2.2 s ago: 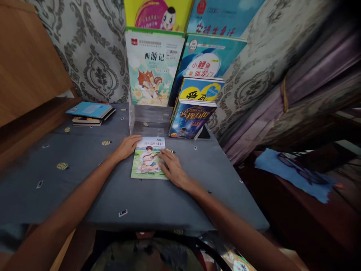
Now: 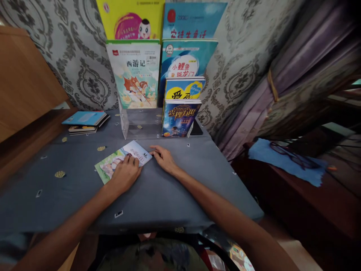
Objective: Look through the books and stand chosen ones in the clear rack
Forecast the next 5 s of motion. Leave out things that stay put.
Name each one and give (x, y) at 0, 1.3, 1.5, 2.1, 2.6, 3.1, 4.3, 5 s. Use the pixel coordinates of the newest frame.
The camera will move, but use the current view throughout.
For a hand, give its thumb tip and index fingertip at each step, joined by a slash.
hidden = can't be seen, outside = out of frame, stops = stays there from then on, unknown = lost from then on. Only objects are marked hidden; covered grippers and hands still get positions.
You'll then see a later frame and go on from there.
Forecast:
left hand: (140, 167)/(137, 163) (140, 166)/(137, 165) (129, 162)/(129, 159) (121, 162)/(119, 158) (128, 171)/(128, 161) (130, 174)/(133, 169) (142, 146)/(144, 142) (125, 155)/(125, 149)
right hand: (153, 153)/(148, 147) (152, 156)/(146, 150) (152, 157)/(146, 152) (143, 151)/(139, 145) (142, 151)/(139, 146) (144, 164)/(137, 163) (136, 177)/(136, 180) (138, 165)/(136, 160)

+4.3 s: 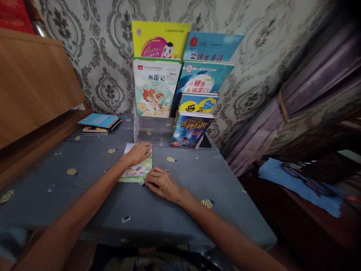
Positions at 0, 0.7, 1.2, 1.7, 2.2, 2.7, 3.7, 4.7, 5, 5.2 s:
paperback with guitar-playing boy cover: (136, 162) (137, 161) (136, 162) (138, 163) (139, 162) (139, 157) (140, 154) (150, 145) stops
left hand: (151, 152)/(153, 148) (134, 160)/(134, 153) (127, 152)/(129, 144) (128, 150)/(127, 148) (127, 149)/(127, 145) (129, 151)/(130, 142) (137, 158)/(129, 147) (141, 152)/(139, 146) stops
right hand: (146, 183)/(144, 186) (147, 171)/(145, 165) (144, 169)/(144, 161) (147, 168)/(146, 156) (149, 159)/(147, 157) (153, 157)/(148, 152) (156, 163)/(152, 154) (163, 154)/(159, 148) stops

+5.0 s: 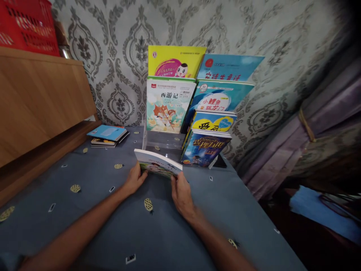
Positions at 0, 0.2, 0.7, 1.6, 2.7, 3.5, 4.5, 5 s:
paperback with guitar-playing boy cover: (158, 166) (157, 164) (153, 167) (162, 115) (161, 127) (162, 127) (161, 129) (160, 130)
left hand: (147, 170)/(146, 165) (147, 171)/(145, 166) (146, 164)/(147, 161) (148, 121)/(146, 117) (147, 125)/(146, 122) (146, 117)/(146, 121) (146, 123)/(146, 124) (146, 127)/(146, 126)
right hand: (173, 176)/(169, 168) (172, 176)/(169, 168) (174, 172)/(169, 159) (183, 124)/(179, 117) (176, 130)/(174, 125) (176, 126)/(175, 126) (176, 133)/(175, 129) (176, 138)/(176, 130)

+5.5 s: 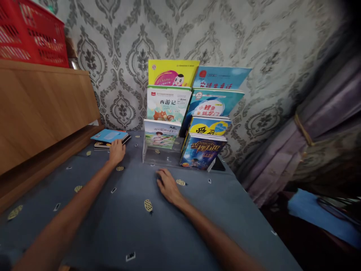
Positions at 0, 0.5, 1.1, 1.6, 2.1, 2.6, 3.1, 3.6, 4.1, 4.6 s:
light blue paperback: (109, 136) (110, 136) (109, 138) (109, 140) (111, 153) (114, 170) (116, 170) (121, 180) (140, 207) (159, 203)
left hand: (124, 145)/(124, 141) (115, 145)/(118, 141) (110, 147)/(115, 146) (110, 151)/(115, 148) (109, 168)/(118, 162) (118, 188)/(123, 182) (109, 164)/(108, 159) (114, 173)/(116, 165) (138, 186)/(144, 181) (156, 175)/(159, 177)
right hand: (160, 178)/(154, 172) (159, 179)/(154, 177) (159, 179)/(154, 178) (159, 179)/(153, 177) (158, 180)/(153, 177) (158, 180)/(153, 178) (159, 180)/(153, 177) (158, 180)/(154, 177) (152, 188)/(147, 185) (160, 183)/(156, 173)

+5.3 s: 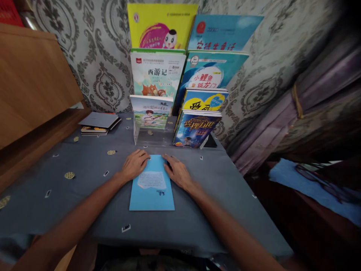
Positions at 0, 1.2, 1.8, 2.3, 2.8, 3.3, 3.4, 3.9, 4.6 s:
light blue paperback: (152, 180) (151, 180) (142, 180) (141, 177) stops
left hand: (147, 158)/(150, 158) (159, 179)/(167, 176) (148, 164)/(153, 162) (165, 173)/(160, 172) (164, 170)/(160, 172) (165, 171)/(160, 173) (166, 173)/(160, 173) (166, 176)/(160, 173) (162, 175)/(159, 173)
right hand: (165, 164)/(160, 156) (168, 164)/(159, 156) (170, 157)/(165, 154) (174, 157)/(168, 153) (176, 154)/(170, 151) (177, 154)/(170, 151) (175, 154)/(169, 153) (171, 158)/(167, 162) (166, 166)/(164, 169)

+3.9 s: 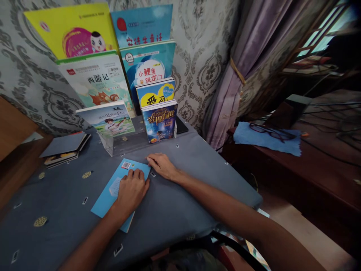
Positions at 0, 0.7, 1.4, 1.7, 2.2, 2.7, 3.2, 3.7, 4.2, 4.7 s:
light blue paperback: (122, 190) (121, 192) (127, 188) (127, 186) (119, 178) (119, 177) (119, 176) (118, 177) stops
left hand: (146, 178)/(142, 177) (143, 179)/(141, 178) (134, 171)/(134, 170) (135, 174)/(135, 173) (127, 169)/(127, 165) (130, 198)/(134, 175) (132, 195)/(134, 185) (131, 190)/(133, 189) (130, 192)/(134, 189) (108, 166)/(109, 160)
right hand: (147, 159)/(146, 164) (143, 168)/(144, 172) (136, 164)/(129, 164) (142, 170)/(139, 169) (135, 170)/(130, 171) (134, 169)/(128, 167) (134, 168)/(129, 167) (138, 174)/(131, 175) (135, 178)/(131, 179) (134, 184)/(132, 186)

